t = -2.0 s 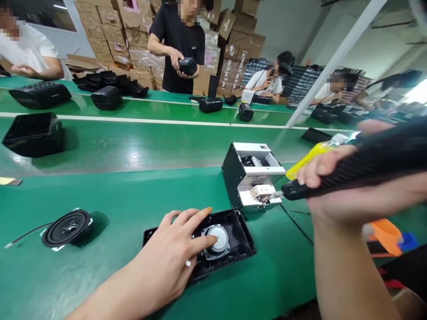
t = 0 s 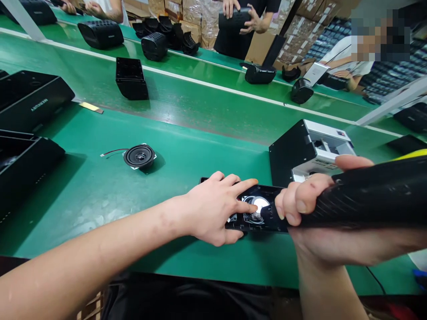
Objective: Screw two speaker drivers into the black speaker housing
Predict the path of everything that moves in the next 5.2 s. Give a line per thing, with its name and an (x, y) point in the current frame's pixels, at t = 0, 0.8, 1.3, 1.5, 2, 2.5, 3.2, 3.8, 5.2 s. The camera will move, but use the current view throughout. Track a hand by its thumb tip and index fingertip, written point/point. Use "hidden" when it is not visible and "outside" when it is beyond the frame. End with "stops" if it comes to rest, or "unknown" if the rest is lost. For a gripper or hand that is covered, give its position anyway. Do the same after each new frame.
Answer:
black electric screwdriver: (354, 197) (358, 213) outside outside outside outside (352, 189) (345, 188) outside
left hand: (241, 236)/(257, 211) (242, 237)/(255, 212) (239, 210)/(243, 215) (221, 202)/(244, 212) (218, 228)/(244, 207) (219, 229)/(239, 211) (222, 232)/(239, 210) (222, 233)/(238, 210) (208, 220)/(234, 202)
right hand: outside/(344, 155) outside/(320, 184) unknown

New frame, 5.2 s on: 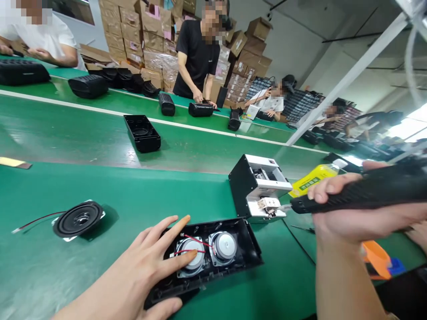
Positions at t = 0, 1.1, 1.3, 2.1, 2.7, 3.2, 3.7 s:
black electric screwdriver: (364, 189) (275, 244) (238, 266) (215, 251) (213, 268) (188, 287) hidden
left hand: (172, 286)/(198, 253) (174, 302)/(195, 261) (177, 304)/(194, 265) (180, 304)/(196, 264) (181, 309)/(196, 266) (182, 309)/(196, 264) (184, 312)/(196, 266)

